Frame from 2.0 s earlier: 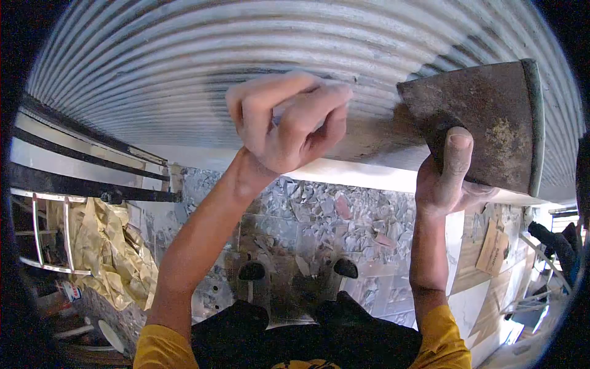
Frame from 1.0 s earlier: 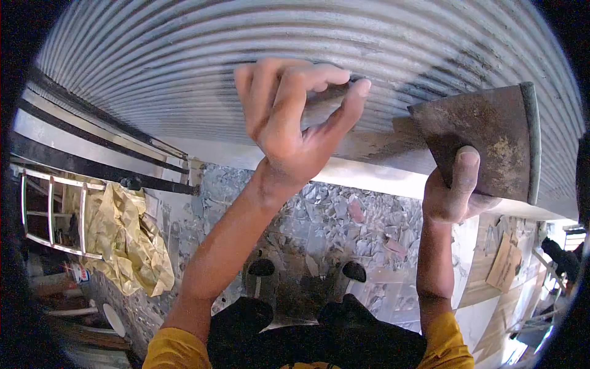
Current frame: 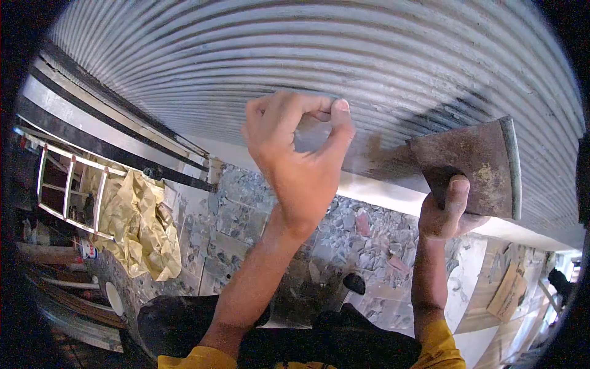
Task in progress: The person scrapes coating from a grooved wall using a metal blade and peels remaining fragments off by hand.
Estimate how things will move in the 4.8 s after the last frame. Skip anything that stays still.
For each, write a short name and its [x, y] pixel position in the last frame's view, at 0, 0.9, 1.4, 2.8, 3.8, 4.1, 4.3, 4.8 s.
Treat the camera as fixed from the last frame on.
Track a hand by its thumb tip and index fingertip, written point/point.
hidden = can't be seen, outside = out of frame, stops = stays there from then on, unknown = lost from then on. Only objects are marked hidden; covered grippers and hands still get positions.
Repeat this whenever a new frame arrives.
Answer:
rusty metal scraper blade: [468, 168] [464, 161] [448, 156] [468, 177] [476, 185] [475, 183] [475, 184] [487, 193]
left hand: [337, 107]/[328, 110] [362, 131]/[352, 132] [341, 136]/[332, 105] [346, 107]/[334, 110] [393, 158]/[382, 114] [389, 148]/[377, 109] [392, 145]/[380, 110] [389, 119]/[383, 110]
right hand: [450, 181]/[484, 161] [446, 169]/[482, 153] [425, 162]/[455, 143] [446, 182]/[467, 159] [461, 189]/[477, 167] [458, 186]/[474, 164] [459, 188]/[477, 167] [472, 193]/[489, 178]

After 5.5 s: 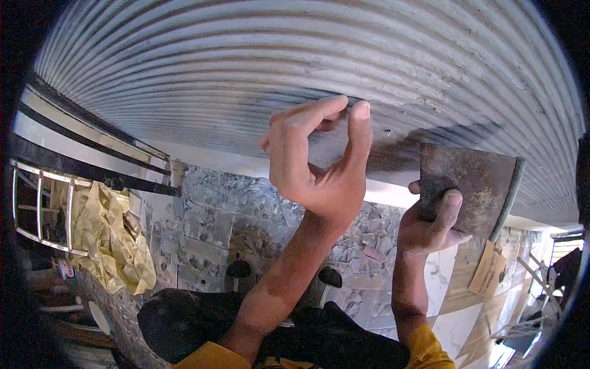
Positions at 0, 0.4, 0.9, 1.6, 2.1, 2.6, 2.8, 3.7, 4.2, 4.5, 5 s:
rusty metal scraper blade: [468, 188] [467, 188] [472, 189] [467, 189] [437, 174] [414, 175] [385, 185] [380, 193] [384, 186] [384, 174] [384, 176]
left hand: [354, 110]/[338, 102] [351, 110]/[348, 105] [376, 160]/[368, 148] [382, 139]/[383, 136] [358, 144]/[348, 134] [380, 160]/[370, 146] [370, 158]/[369, 146] [367, 159]/[368, 146] [368, 152]/[368, 143] [369, 149]/[366, 139] [367, 149]/[364, 139]
right hand: [456, 189]/[465, 173] [454, 187]/[470, 170] [458, 189]/[474, 172] [452, 195]/[469, 173] [426, 182]/[438, 164] [416, 197]/[415, 172] [428, 210]/[418, 182] [410, 185]/[410, 177] [412, 172]/[411, 168] [412, 167]/[410, 165] [412, 167]/[410, 165]

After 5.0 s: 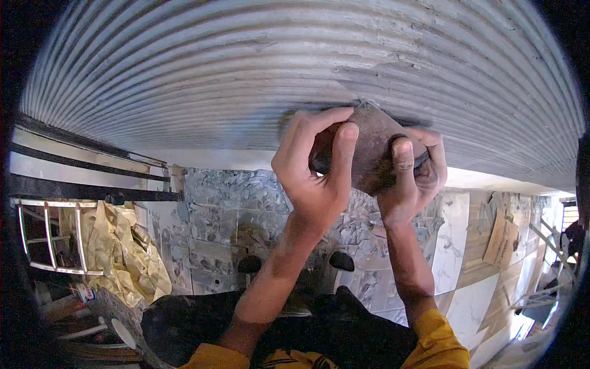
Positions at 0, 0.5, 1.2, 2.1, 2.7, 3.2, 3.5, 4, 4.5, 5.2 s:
rusty metal scraper blade: [372, 150] [372, 152] [371, 152] [375, 164] [380, 157] [378, 171] [370, 155] [369, 153] [371, 163] [375, 153]
left hand: [348, 124]/[344, 113] [346, 125]/[353, 94] [346, 130]/[342, 103] [348, 144]/[367, 112] [352, 132]/[371, 97] [352, 148]/[360, 122] [341, 132]/[330, 105] [336, 130]/[358, 97] [341, 144]/[361, 116] [341, 126]/[361, 89]
right hand: [403, 137]/[401, 135] [400, 137]/[400, 133] [400, 138]/[399, 137] [409, 154]/[406, 148] [408, 140]/[407, 137] [410, 158]/[409, 155] [400, 139]/[400, 135] [401, 134]/[396, 131] [405, 150]/[403, 147] [410, 141]/[405, 131]

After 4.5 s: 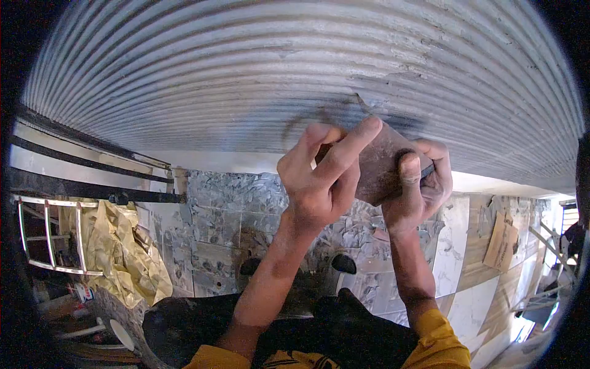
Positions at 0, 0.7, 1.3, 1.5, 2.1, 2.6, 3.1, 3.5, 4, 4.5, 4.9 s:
rusty metal scraper blade: [380, 164] [384, 155] [382, 170] [384, 158] [386, 147] [384, 140] [390, 148] [391, 150] [390, 148] [392, 159] [393, 154]
left hand: [352, 146]/[372, 121] [352, 130]/[373, 96] [355, 148]/[364, 124] [354, 130]/[343, 106] [362, 122]/[364, 102] [353, 115]/[355, 97] [365, 121]/[362, 92] [369, 123]/[371, 90] [363, 116]/[352, 95] [368, 126]/[355, 97] [369, 117]/[357, 102]
right hand: [411, 152]/[408, 150] [416, 144]/[410, 135] [417, 156]/[413, 155] [416, 144]/[411, 140] [417, 133]/[418, 128] [415, 129]/[415, 126] [423, 130]/[421, 127] [425, 130]/[420, 133] [426, 122]/[418, 126] [426, 131]/[417, 134] [428, 125]/[420, 129]

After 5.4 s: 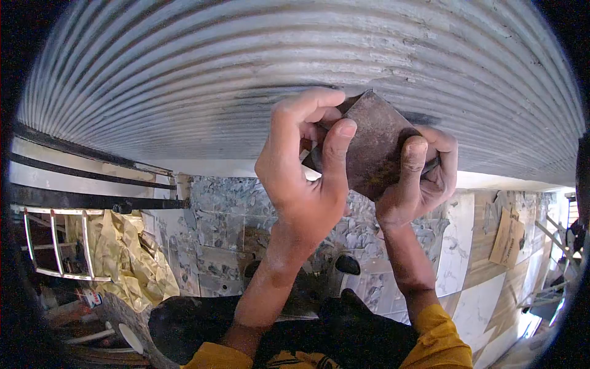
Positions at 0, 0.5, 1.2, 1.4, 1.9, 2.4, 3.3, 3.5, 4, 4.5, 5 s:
rusty metal scraper blade: [372, 148] [376, 148] [360, 164] [360, 168] [355, 167] [352, 165] [350, 165] [349, 165] [352, 171] [349, 165] [348, 166]
left hand: [348, 118]/[332, 96] [346, 126]/[370, 90] [340, 138]/[338, 127] [344, 139]/[337, 123] [338, 141]/[334, 127] [337, 134]/[336, 124] [336, 149]/[335, 133] [334, 148]/[335, 133] [336, 157]/[339, 138] [332, 148]/[335, 134] [329, 141]/[334, 131]
right hand: [418, 136]/[412, 133] [422, 139]/[415, 138] [389, 149]/[392, 142] [384, 139]/[386, 131] [379, 134]/[383, 130] [379, 134]/[382, 131] [386, 135]/[386, 133] [392, 138]/[392, 129] [395, 147]/[389, 123] [382, 137]/[395, 123] [384, 137]/[397, 119]

